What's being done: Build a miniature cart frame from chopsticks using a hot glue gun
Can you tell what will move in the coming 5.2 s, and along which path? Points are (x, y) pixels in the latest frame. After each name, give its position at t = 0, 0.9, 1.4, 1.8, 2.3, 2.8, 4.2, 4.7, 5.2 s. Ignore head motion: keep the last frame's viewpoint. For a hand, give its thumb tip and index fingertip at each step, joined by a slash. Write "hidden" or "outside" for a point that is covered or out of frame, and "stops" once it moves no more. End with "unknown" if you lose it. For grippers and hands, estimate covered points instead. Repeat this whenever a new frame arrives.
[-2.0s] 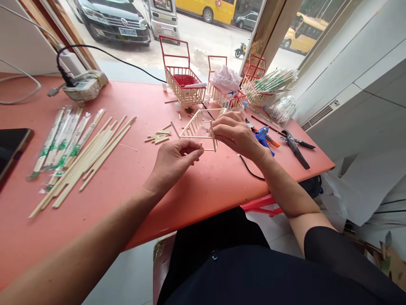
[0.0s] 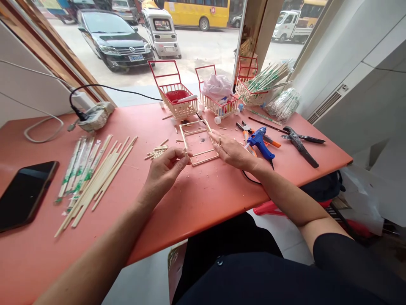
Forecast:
unpainted chopstick cart frame: (199, 141) (197, 146) (195, 146) (194, 147) (194, 146) (193, 147) (193, 141) (191, 135) (190, 135)
left hand: (193, 156)/(187, 162) (164, 138)/(157, 145) (180, 143)/(180, 146) (170, 144)/(168, 149) (184, 171)/(181, 171) (183, 170)/(183, 177) (183, 162)/(180, 168) (178, 154)/(174, 154) (177, 155)/(176, 154)
right hand: (212, 146)/(204, 135) (211, 151)/(200, 143) (211, 152)/(199, 142) (211, 152)/(200, 142) (211, 152)/(200, 143) (210, 152)/(198, 143) (205, 146)/(200, 131) (205, 147)/(204, 119) (206, 145)/(205, 121)

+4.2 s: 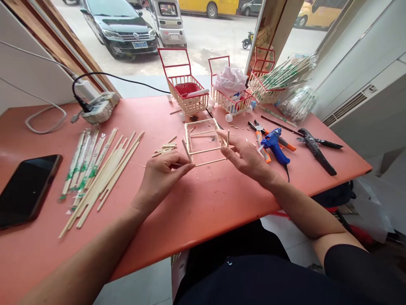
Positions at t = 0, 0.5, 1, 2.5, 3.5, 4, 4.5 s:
unpainted chopstick cart frame: (206, 142) (205, 136) (205, 137) (215, 124) (218, 120) (224, 115) (219, 119)
left hand: (194, 164)/(190, 170) (191, 157)/(186, 155) (191, 158)/(189, 157) (214, 184)/(205, 187) (184, 153)/(184, 150) (160, 132)/(150, 147) (68, 112)/(55, 117)
right hand: (220, 148)/(213, 131) (220, 151)/(219, 119) (222, 149)/(220, 121) (223, 146)/(231, 119) (238, 137)/(238, 118) (238, 134)/(241, 115) (239, 139)/(237, 115)

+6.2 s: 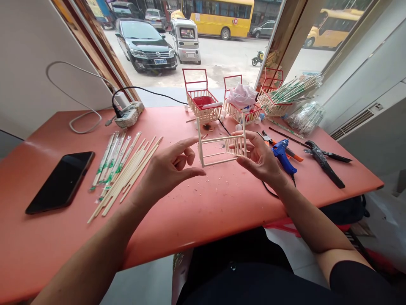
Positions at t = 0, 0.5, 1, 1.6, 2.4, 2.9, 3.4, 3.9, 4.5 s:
unpainted chopstick cart frame: (221, 144) (218, 147) (217, 148) (220, 154) (220, 156) (218, 155) (217, 156) (217, 157) (214, 157)
left hand: (206, 171)/(203, 139) (205, 169)/(196, 147) (207, 168)/(201, 148) (213, 173)/(206, 162) (203, 176)/(210, 166) (204, 176)/(208, 165) (206, 177)/(207, 166) (206, 177)/(213, 162) (201, 170)/(204, 166)
right hand: (234, 159)/(235, 136) (232, 160)/(231, 137) (233, 159)/(230, 135) (233, 165)/(224, 143) (233, 167)/(221, 149) (232, 162)/(220, 148) (230, 157)/(221, 148) (230, 155)/(220, 147) (228, 162)/(218, 150)

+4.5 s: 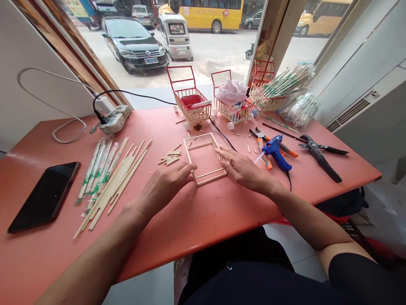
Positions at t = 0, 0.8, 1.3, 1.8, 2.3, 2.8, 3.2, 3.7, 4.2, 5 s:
short chopstick piece: hidden hidden (152, 164) (157, 155) (151, 157) hidden hidden hidden hidden (229, 188)
left hand: (192, 173)/(195, 168) (186, 173)/(197, 157) (144, 143)/(149, 151) (160, 153)/(155, 138) (155, 140)/(148, 135) (156, 153)/(154, 138) (146, 142)/(148, 141) (162, 173)/(162, 177) (217, 202)/(214, 200) (241, 193)/(231, 198)
right hand: (220, 163)/(209, 150) (219, 164)/(215, 143) (233, 195)/(215, 187) (217, 250)/(211, 236) (208, 241)/(208, 234) (209, 245)/(213, 233) (206, 241)/(217, 230) (205, 238)/(215, 220) (205, 222)/(198, 196) (285, 154)/(282, 144)

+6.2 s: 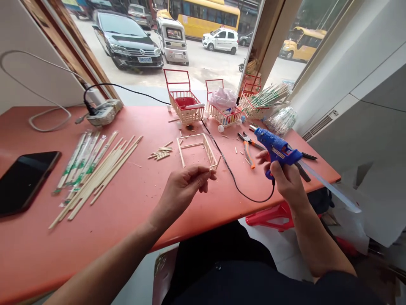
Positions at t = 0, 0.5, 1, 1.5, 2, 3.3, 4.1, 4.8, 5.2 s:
blue hot glue gun: (277, 148) (253, 169) (250, 170) (248, 169) (246, 169) (247, 168) (245, 167) (257, 157) (257, 158)
short chopstick piece: (213, 170) (211, 166) (208, 167) (207, 166) (207, 166) (208, 167) (205, 166) (218, 181) (168, 163)
left hand: (214, 172)/(214, 180) (211, 170)/(209, 171) (207, 169)/(206, 170) (205, 170)/(206, 170) (205, 169)/(206, 169) (204, 170)/(208, 170) (200, 168)/(202, 169) (222, 185)/(218, 183) (169, 167)/(167, 166)
right hand: (270, 159)/(257, 156) (255, 180)/(241, 185) (252, 182)/(243, 189) (249, 180)/(249, 192) (249, 180)/(253, 195) (251, 176)/(243, 189) (244, 177)/(243, 182) (257, 165)/(242, 168) (256, 166)/(244, 168)

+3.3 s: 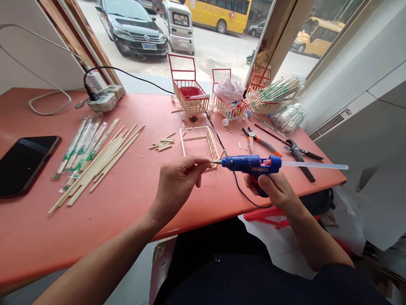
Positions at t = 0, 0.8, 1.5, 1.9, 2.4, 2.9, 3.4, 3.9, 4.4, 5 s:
blue hot glue gun: (252, 165) (250, 164) (263, 154) (263, 155) (259, 156) (262, 156) (259, 157) (260, 159) (252, 162) (250, 160)
short chopstick piece: (211, 161) (208, 160) (221, 177) (170, 155) (180, 161) (178, 162) (183, 173) stops
left hand: (207, 164)/(211, 165) (204, 162)/(206, 163) (225, 181)/(221, 179) (171, 159)/(169, 158) (175, 161)/(180, 164) (173, 162)/(176, 166) (182, 172)/(184, 175) (179, 168)/(180, 174) (259, 187)/(247, 177) (260, 185)/(256, 179)
right hand: (257, 174)/(246, 186) (248, 174)/(246, 179) (264, 162)/(246, 165) (262, 164)/(248, 165) (259, 163)/(246, 164) (260, 164)/(246, 164) (258, 166)/(244, 167) (257, 167)/(244, 167) (255, 172)/(239, 168) (258, 174)/(243, 169)

